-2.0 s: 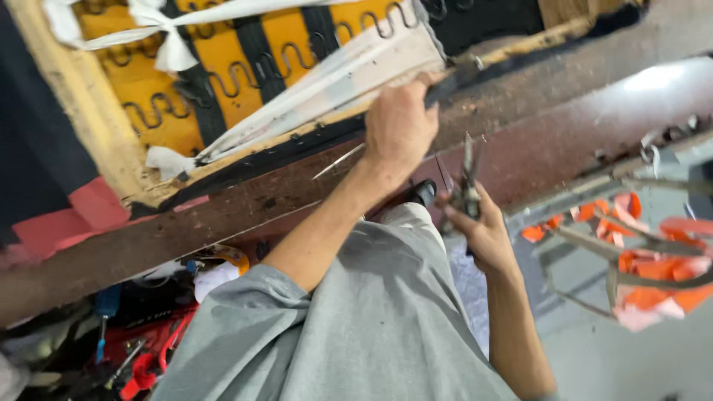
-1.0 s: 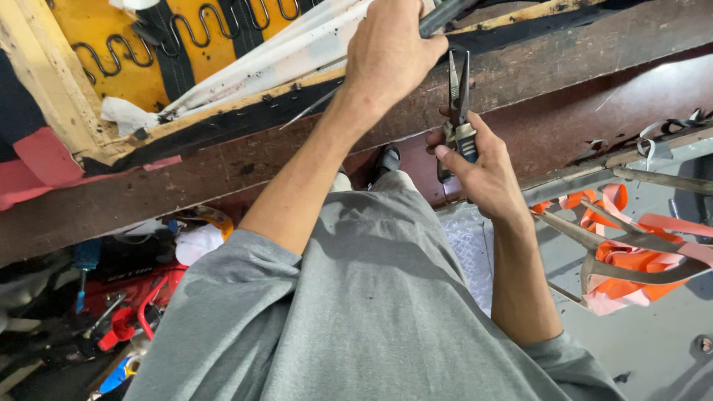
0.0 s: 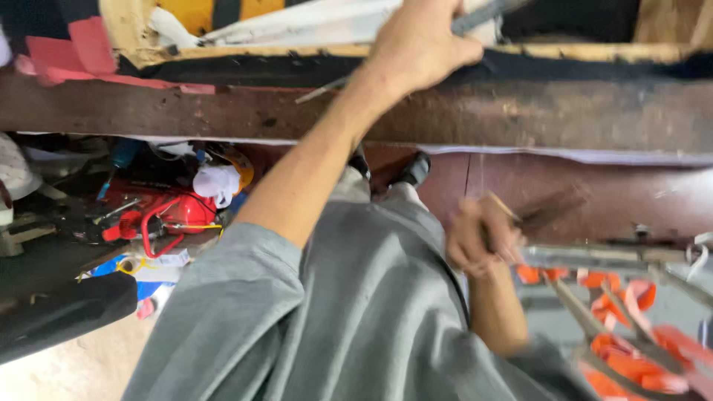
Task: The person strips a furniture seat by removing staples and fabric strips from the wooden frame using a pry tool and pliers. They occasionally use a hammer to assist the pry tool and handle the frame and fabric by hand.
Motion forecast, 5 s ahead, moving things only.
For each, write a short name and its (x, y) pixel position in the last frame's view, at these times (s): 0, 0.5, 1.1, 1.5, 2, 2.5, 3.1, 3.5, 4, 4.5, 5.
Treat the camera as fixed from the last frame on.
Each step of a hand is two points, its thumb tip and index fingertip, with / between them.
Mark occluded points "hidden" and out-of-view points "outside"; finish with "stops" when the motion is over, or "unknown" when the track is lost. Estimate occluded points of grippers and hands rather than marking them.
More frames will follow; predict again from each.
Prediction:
needle-nose pliers: (518, 223) (460, 185) (430, 134) (433, 131) (441, 129) (398, 143) (417, 160) (422, 146) (432, 134) (398, 124) (418, 124)
pry tool with dark metal handle: (423, 42) (440, 28) (437, 38) (434, 33) (431, 27) (417, 28) (402, 28) (400, 16) (399, 25) (387, 38) outside
black fabric strip: (334, 69) (409, 67) (395, 66) (394, 62) (401, 62) (399, 63) (391, 62) (396, 57) (411, 61) (402, 69) (314, 35)
left hand: (478, 50)/(466, 24) (461, 53)/(455, 37) (457, 60)/(451, 52) (456, 56)/(445, 54) (460, 52)/(450, 51) (451, 59)/(445, 57) (430, 55)/(439, 45) (436, 42)/(436, 38) (432, 50)/(436, 48) (422, 58)/(423, 59) outside
right hand: (524, 239)/(517, 236) (439, 194)/(454, 174) (403, 144)/(429, 123) (412, 138)/(439, 108) (422, 134)/(444, 112) (378, 154)/(385, 147) (392, 173)/(409, 151) (392, 150)/(412, 124) (409, 130)/(418, 133) (414, 149)/(401, 149) (390, 136)/(394, 129)

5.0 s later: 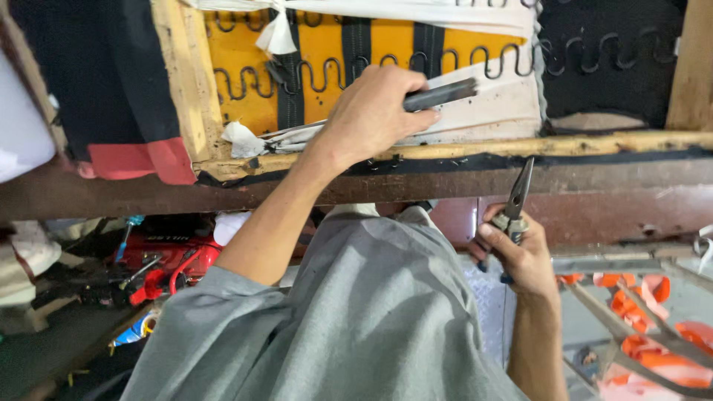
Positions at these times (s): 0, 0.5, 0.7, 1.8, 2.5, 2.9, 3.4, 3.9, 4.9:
needle-nose pliers: (510, 219) (587, 207) (552, 183) (572, 191) (547, 214) (549, 221) (535, 166) (536, 159) (526, 230)
pry tool with dark metal handle: (384, 109) (398, 171) (410, 181) (416, 180) (403, 181) (450, 217) (449, 205) (454, 219) (444, 184)
black fabric strip: (418, 166) (478, 174) (483, 172) (493, 182) (476, 194) (455, 185) (445, 177) (442, 182) (501, 187)
left hand: (439, 116)/(425, 105) (435, 178)/(434, 158) (440, 180)/(451, 161) (441, 181)/(444, 165) (435, 184)/(436, 168) (478, 216)/(473, 216) (468, 201)/(465, 201) (475, 218)/(472, 214) (492, 190)/(491, 172)
right hand: (484, 232)/(484, 223) (554, 198)/(581, 180) (538, 179)/(554, 152) (524, 204)/(543, 187) (512, 219)/(526, 205) (514, 227)/(520, 212) (521, 186)/(535, 152) (521, 178)/(536, 144) (522, 252)/(543, 214)

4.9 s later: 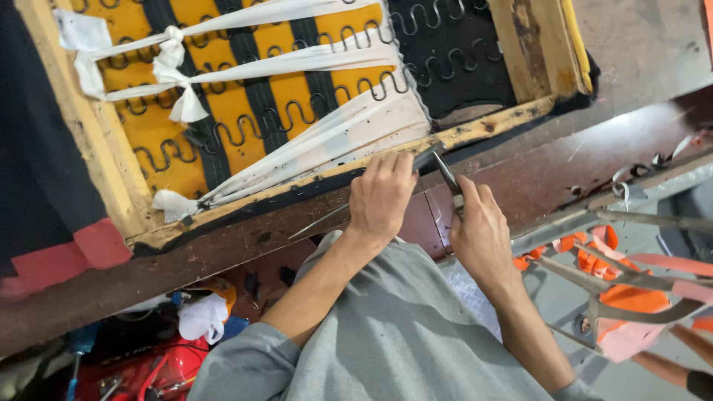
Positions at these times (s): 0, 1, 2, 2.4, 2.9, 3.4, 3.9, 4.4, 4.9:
needle-nose pliers: (456, 195) (435, 230) (448, 260) (448, 257) (435, 189) (477, 200) (469, 231) (443, 219) (435, 180)
pry tool with dark metal handle: (379, 184) (382, 181) (377, 162) (381, 163) (356, 167) (368, 168) (374, 177) (367, 179) (334, 171)
black fabric strip: (421, 167) (411, 178) (414, 178) (411, 181) (398, 177) (409, 167) (412, 174) (411, 169) (386, 177)
left hand: (416, 173)/(409, 159) (401, 173)/(408, 157) (404, 174)/(404, 148) (402, 177)/(405, 150) (389, 176)/(375, 148) (398, 166)/(384, 146) (398, 174)/(401, 155) (397, 159)/(404, 146) (368, 163)/(344, 155)
right hand: (461, 213)/(461, 177) (421, 245)/(416, 227) (428, 268)/(431, 257) (430, 265)/(434, 249) (424, 204)/(429, 188) (489, 207)/(468, 200) (451, 241)/(453, 232) (433, 230)/(441, 207) (445, 193)/(444, 171)

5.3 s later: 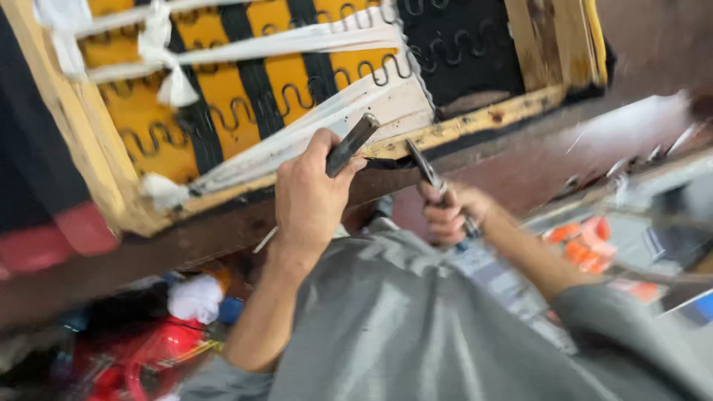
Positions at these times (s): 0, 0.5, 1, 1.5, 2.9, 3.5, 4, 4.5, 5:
needle-nose pliers: (439, 189) (506, 272) (412, 224) (394, 218) (392, 228) (384, 215) (417, 265) (406, 222) (400, 220)
pry tool with dark metal handle: (326, 173) (343, 175) (341, 177) (337, 177) (333, 180) (333, 179) (336, 185) (335, 174) (340, 171)
left hand: (364, 158)/(340, 145) (369, 169)/(364, 149) (373, 170)/(359, 153) (368, 167)/(354, 149) (366, 173)/(346, 157) (363, 175)/(346, 159) (369, 172)/(355, 162) (369, 167)/(352, 160) (369, 158)/(354, 157)
right hand: (440, 188)/(428, 189) (479, 267)/(476, 252) (405, 248)/(398, 212) (379, 235)/(376, 220) (382, 243)/(381, 222) (362, 221)/(366, 200) (410, 288)/(401, 265) (395, 241)/(392, 216) (387, 231)/(386, 203)

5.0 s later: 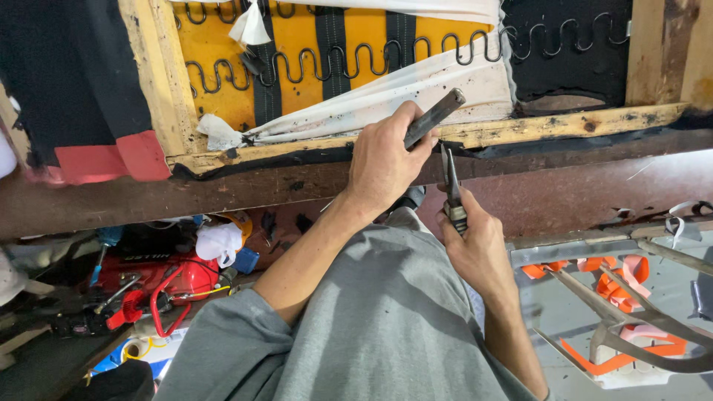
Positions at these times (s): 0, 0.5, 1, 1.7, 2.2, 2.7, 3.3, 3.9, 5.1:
needle-nose pliers: (455, 205) (448, 203) (432, 170) (479, 253) (425, 199) (417, 172) (462, 263) (403, 205) (417, 242)
pry tool with dark metal handle: (403, 143) (397, 144) (396, 149) (354, 155) (348, 143) (344, 148) (335, 153) (337, 143) (334, 146)
black fabric strip: (448, 146) (447, 145) (450, 155) (421, 148) (393, 139) (392, 147) (400, 152) (384, 152) (387, 159)
left hand: (436, 134)/(420, 131) (431, 136)/(419, 129) (432, 141)/(421, 136) (394, 151)/(372, 141) (385, 143)/(362, 131) (386, 152)/(363, 137) (378, 150)/(360, 140) (364, 144)/(352, 131) (365, 148)/(357, 137)
right hand: (438, 213)/(443, 185) (431, 206)/(439, 203) (417, 166)/(429, 162) (464, 264)/(469, 254) (409, 207)/(415, 195) (402, 162)/(410, 158) (445, 273)/(452, 255) (386, 214)/(398, 210) (403, 255)/(409, 236)

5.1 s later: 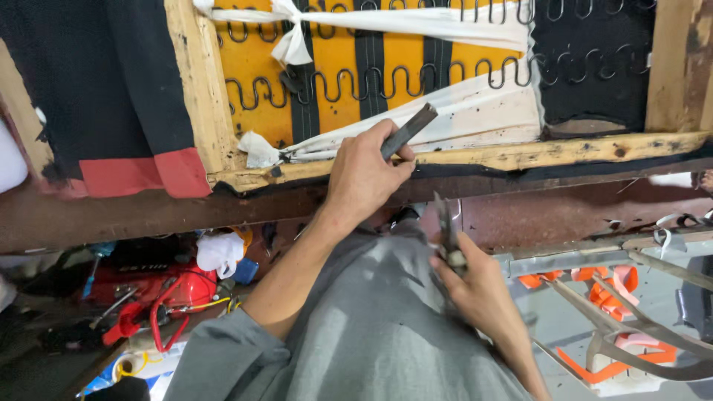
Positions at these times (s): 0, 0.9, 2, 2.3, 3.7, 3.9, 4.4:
needle-nose pliers: (451, 251) (418, 213) (418, 220) (416, 256) (416, 250) (411, 245) (414, 244)
pry tool with dark metal handle: (379, 156) (376, 157) (376, 155) (381, 162) (361, 166) (360, 165) (366, 169)
black fabric strip: (432, 170) (428, 175) (427, 169) (426, 189) (413, 180) (414, 180) (414, 187)
left hand: (410, 160)/(402, 148) (404, 165)/(400, 153) (405, 159)/(402, 146) (409, 169)/(405, 157) (393, 181)/(387, 164) stops
right hand: (437, 264)/(442, 245) (391, 217)/(396, 217) (398, 238)/(401, 237) (441, 274)/(435, 284) (395, 268)/(404, 234) (388, 260)/(396, 225) (396, 246)/(401, 235)

